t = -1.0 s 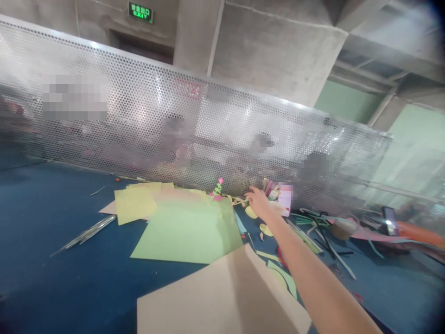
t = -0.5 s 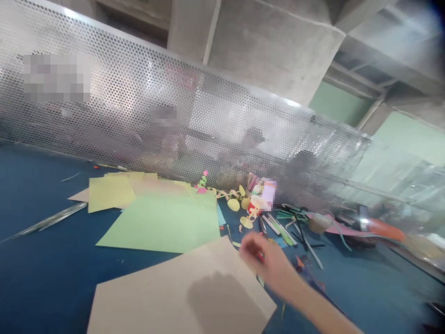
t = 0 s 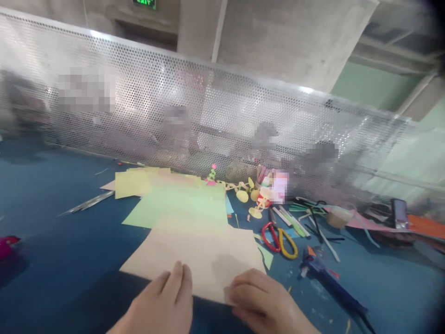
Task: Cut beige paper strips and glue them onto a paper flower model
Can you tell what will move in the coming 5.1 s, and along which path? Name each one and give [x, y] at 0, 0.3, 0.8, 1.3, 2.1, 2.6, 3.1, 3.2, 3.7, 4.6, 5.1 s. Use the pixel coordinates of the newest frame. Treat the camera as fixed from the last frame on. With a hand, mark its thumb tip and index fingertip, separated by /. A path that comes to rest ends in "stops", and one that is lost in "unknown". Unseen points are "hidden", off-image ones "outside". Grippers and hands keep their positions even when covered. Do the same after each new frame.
beige paper sheet: [198, 260] [203, 254] [200, 253] [198, 253] [201, 252] stops
left hand: [180, 297]/[187, 289] [163, 284]/[163, 293] [156, 285]/[154, 283] [161, 280]/[159, 279] [157, 280]/[163, 273] [170, 283]/[193, 277] [224, 300]/[233, 296] [225, 300]/[232, 295] [220, 298]/[231, 291] [221, 296]/[236, 288] [221, 296]/[237, 288]
right hand: [236, 309]/[227, 299] [231, 301]/[221, 298] [232, 283]/[236, 291] [233, 285]/[240, 289] [231, 280]/[236, 281] [233, 282]/[240, 284] [239, 283]/[246, 284] [240, 283]/[246, 284] [243, 281]/[247, 285] [250, 278]/[259, 287] [251, 278]/[266, 286]

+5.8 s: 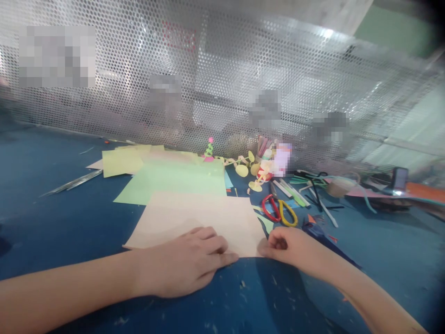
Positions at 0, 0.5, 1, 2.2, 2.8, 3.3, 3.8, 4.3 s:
beige paper sheet: [198, 222] [199, 223] [199, 224] [199, 226] [197, 230] [193, 228] [192, 231] [185, 236]
left hand: [218, 271]/[242, 260] [218, 274]/[243, 263] [216, 277]/[241, 265] [217, 278]/[242, 266] [194, 265]/[195, 261] [191, 263]/[201, 266] [181, 264]/[194, 270] [159, 272]/[176, 272]
right hand: [260, 250]/[272, 254] [266, 248]/[273, 245] [243, 254]/[253, 244] [276, 242]/[273, 234] [233, 262]/[230, 266] [232, 266]/[210, 266] [234, 268]/[208, 266] [220, 280]/[191, 269]

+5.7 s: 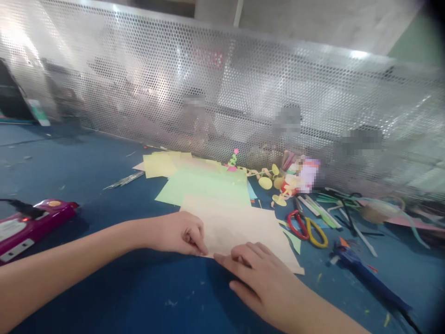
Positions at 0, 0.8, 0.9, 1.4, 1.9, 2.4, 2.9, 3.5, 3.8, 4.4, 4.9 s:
beige paper sheet: [232, 233] [229, 231] [230, 231] [228, 232] [221, 236] [219, 235] [221, 235] [222, 235] [222, 235] [228, 233] [237, 233]
left hand: [202, 257]/[210, 259] [191, 255]/[200, 254] [188, 254]/[197, 254] [179, 253]/[190, 254] [164, 253]/[179, 255] [162, 252]/[177, 254] [171, 235]/[163, 233] [194, 261]/[196, 238] [183, 259]/[193, 237] [163, 249]/[186, 239] [210, 242]/[207, 231]
right hand: [236, 285]/[215, 260] [225, 281]/[205, 257] [225, 281]/[204, 258] [220, 278]/[201, 260] [213, 282]/[198, 265] [210, 281]/[195, 262] [213, 283]/[197, 264] [214, 282]/[198, 264] [215, 281]/[200, 263] [230, 278]/[211, 259] [244, 284]/[225, 266]

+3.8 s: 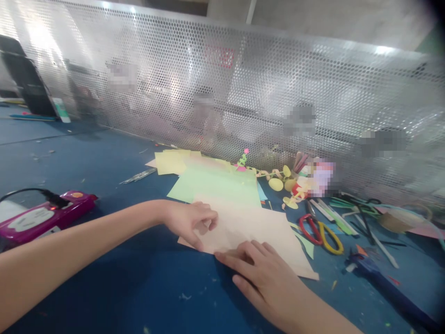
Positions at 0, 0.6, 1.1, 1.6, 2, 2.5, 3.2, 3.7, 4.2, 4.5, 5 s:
beige paper sheet: [241, 232] [247, 231] [257, 231] [256, 233] [255, 235] [256, 236] [250, 238] [239, 238] [254, 212] [300, 201] [282, 225]
left hand: [202, 253]/[210, 232] [184, 242]/[204, 234] [230, 238]/[225, 227] [245, 260]/[239, 245] [245, 261]/[239, 248] [239, 261]/[238, 252] [224, 265]/[234, 256] [179, 249]/[200, 233] [218, 145]/[238, 168] [254, 149]/[283, 183] [271, 187]/[268, 186]
right hand: [235, 277]/[218, 258] [250, 275]/[230, 255] [266, 282]/[245, 262] [283, 290]/[260, 267] [322, 302]/[296, 277] [352, 303]/[327, 285] [292, 279]/[282, 252] [243, 266]/[246, 266] [307, 238]/[308, 242] [364, 199]/[351, 201] [337, 203]/[326, 211]

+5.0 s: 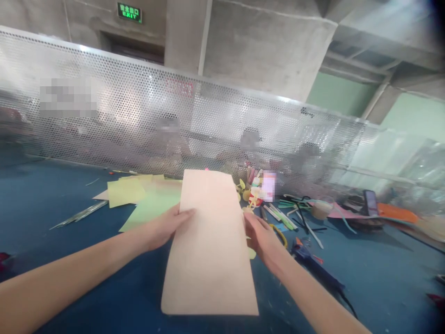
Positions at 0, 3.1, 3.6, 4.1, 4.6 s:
beige paper sheet: [209, 239] [169, 173] stops
scissors with red and yellow handles: [277, 233] hidden [218, 218] stops
left hand: [196, 210]/[202, 208] [153, 165]/[156, 165] [152, 164]/[156, 162] stops

